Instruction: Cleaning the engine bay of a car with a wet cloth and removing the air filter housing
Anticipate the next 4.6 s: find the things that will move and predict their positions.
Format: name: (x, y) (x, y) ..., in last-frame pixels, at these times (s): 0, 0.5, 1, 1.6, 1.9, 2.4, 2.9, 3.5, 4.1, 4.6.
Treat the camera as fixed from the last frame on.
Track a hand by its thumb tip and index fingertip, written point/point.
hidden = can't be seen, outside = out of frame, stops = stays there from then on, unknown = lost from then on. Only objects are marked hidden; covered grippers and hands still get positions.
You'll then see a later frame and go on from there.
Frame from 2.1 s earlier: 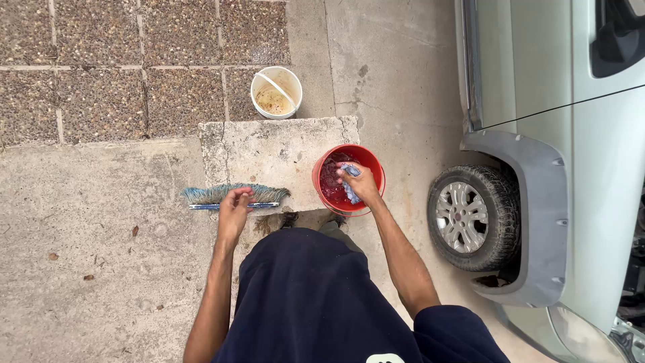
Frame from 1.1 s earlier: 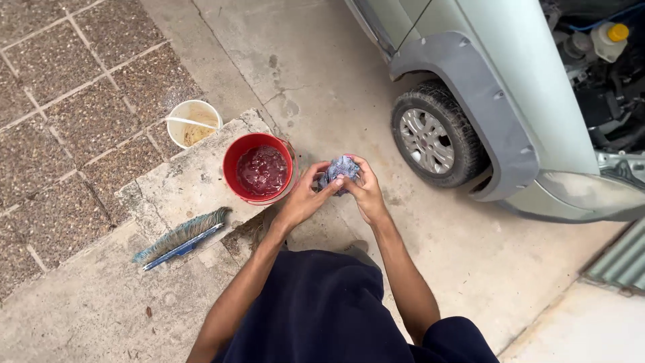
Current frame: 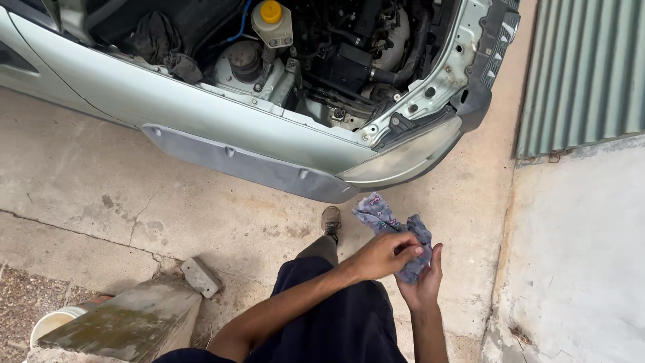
blue patterned cloth: (399, 238) (397, 99) (309, 120) (321, 131) (331, 126) (316, 102) (316, 90) (312, 100) (328, 96) (316, 120)
left hand: (420, 249)/(418, 254) (220, 89)/(208, 105) (219, 81)/(205, 98) (219, 74)/(204, 88) (220, 77)/(203, 89) (222, 79)/(205, 89) (226, 67)/(215, 78) (226, 61)/(218, 73) (226, 68)/(215, 76) (227, 68)/(214, 76)
right hand: (439, 244)/(410, 232) (423, 88)/(407, 85) (299, 125)/(297, 118) (319, 133)/(314, 129) (330, 133)/(325, 133) (315, 92)/(318, 88) (314, 79)/(315, 71) (312, 106)/(309, 92) (335, 109)/(328, 102) (316, 125)/(306, 120)

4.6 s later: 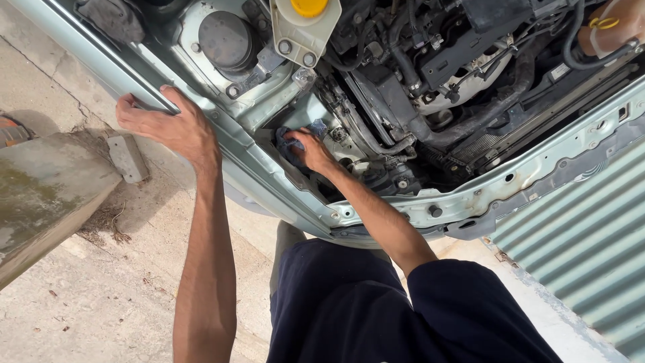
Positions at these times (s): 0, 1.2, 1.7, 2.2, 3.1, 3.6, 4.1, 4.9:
blue patterned cloth: (295, 143) (261, 139) (305, 163) (298, 158) (293, 140) (345, 172) (337, 205) (265, 140)
left hand: (161, 92)/(134, 94) (158, 91)/(115, 96) (159, 87)/(108, 95) (163, 88)/(142, 92) (163, 88)/(145, 93) (161, 85)/(139, 91) (162, 91)/(137, 94) (157, 114)/(134, 97)
right hand: (292, 148)/(284, 136) (277, 157)/(254, 150) (314, 179)/(300, 163) (305, 163)/(289, 151) (289, 162)/(276, 138) (355, 183)/(349, 169) (341, 234)/(329, 215) (277, 169)/(255, 146)

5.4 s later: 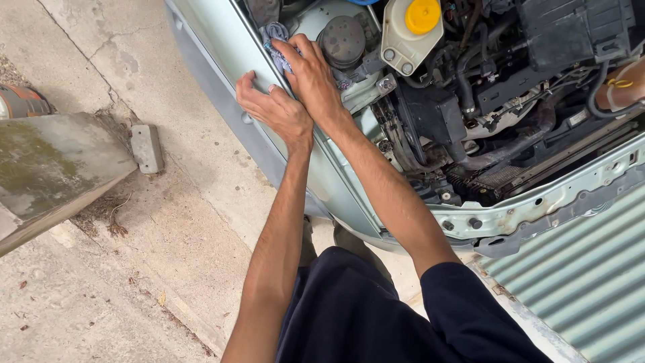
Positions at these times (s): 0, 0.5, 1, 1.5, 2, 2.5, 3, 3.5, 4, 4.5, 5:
blue patterned cloth: (281, 48) (382, 208) (337, 22) (334, 35) (350, 73) (419, 240) (475, 357) outside outside outside outside
left hand: (273, 88)/(251, 71) (275, 85)/(253, 71) (276, 84)/(251, 72) (274, 84)/(247, 72) (277, 83)/(251, 72) (272, 87)/(247, 80) (443, 317)/(432, 251) outside outside outside outside
right hand: (288, 70)/(274, 43) (381, 227)/(378, 214) (324, 28)/(333, 9) (322, 48)/(328, 24) (338, 99)/(345, 82) (459, 257)/(462, 239) (494, 362)/(499, 315) outside outside outside outside

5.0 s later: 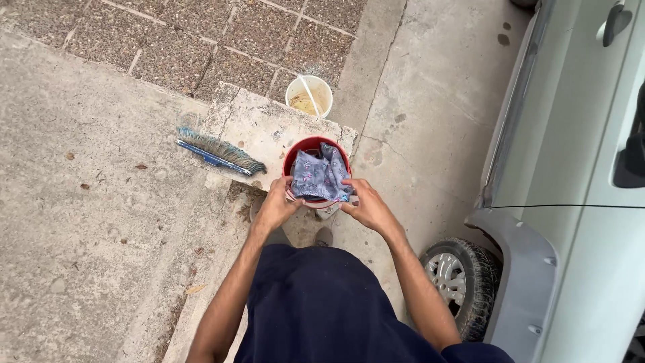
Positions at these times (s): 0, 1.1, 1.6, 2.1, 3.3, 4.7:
blue patterned cloth: (319, 175) (318, 182) (324, 161) (324, 159) (324, 159) (316, 170)
left hand: (301, 204)/(291, 178) (235, 178)/(237, 173) (326, 183)/(321, 151) (304, 154)/(306, 147) (315, 164)/(317, 163) (311, 174)/(315, 172)
right hand: (342, 208)/(342, 182) (327, 181)/(328, 185) (330, 162)/(336, 148) (348, 170)/(345, 162) (336, 152)/(338, 152) (304, 188)/(313, 188)

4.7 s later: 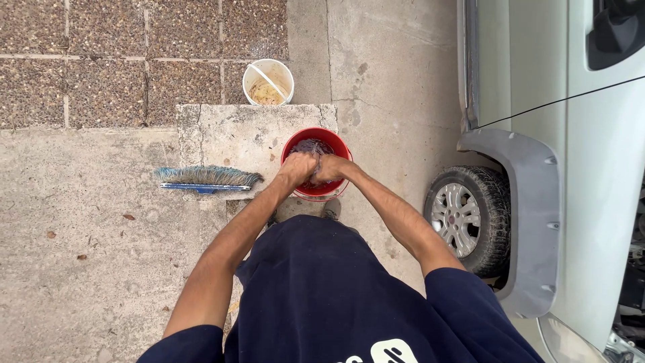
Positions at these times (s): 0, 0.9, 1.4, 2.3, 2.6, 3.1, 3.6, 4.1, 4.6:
blue patterned cloth: (314, 161) (328, 164) (317, 164) (312, 162) (319, 171) (311, 172) (308, 168) (323, 174) (386, 256)
left hand: (311, 166)/(313, 163) (300, 174)/(322, 145) (310, 170)/(309, 166) (305, 172)/(302, 149) (306, 180)/(322, 170) (301, 180)/(300, 174) (309, 182)/(304, 177) (322, 173)/(313, 154) (384, 231)/(386, 224)
right hand: (311, 184)/(319, 180) (315, 170)/(313, 167) (320, 175)/(325, 175) (319, 162)/(320, 157) (317, 189)/(324, 181) (309, 181)/(316, 175) (317, 167)/(315, 161) (326, 194)/(328, 173) (396, 265)/(395, 260)

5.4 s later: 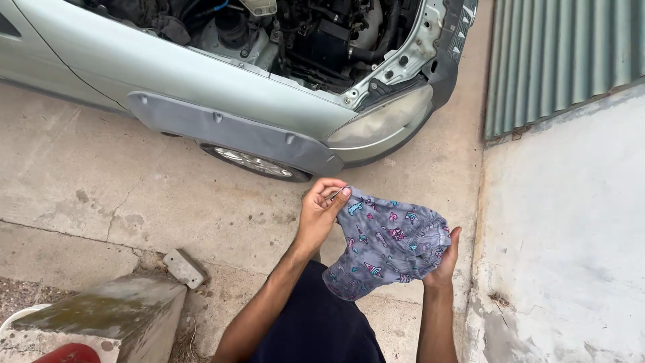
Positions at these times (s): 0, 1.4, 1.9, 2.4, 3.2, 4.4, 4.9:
blue patterned cloth: (388, 242) (327, 26) (324, 38) (341, 57) (379, 17) (310, 105) (310, 96)
left hand: (349, 191)/(345, 184) (320, 11)/(310, 37) (314, 32)/(308, 48) (329, 56)/(331, 65) (367, 22)/(358, 27) (283, 74)/(274, 80) (283, 74)/(273, 80)
right hand: (435, 227)/(417, 217) outside (454, 4)/(447, 5) (451, 15)/(443, 17) outside (313, 105)/(307, 104) (318, 99)/(310, 98)

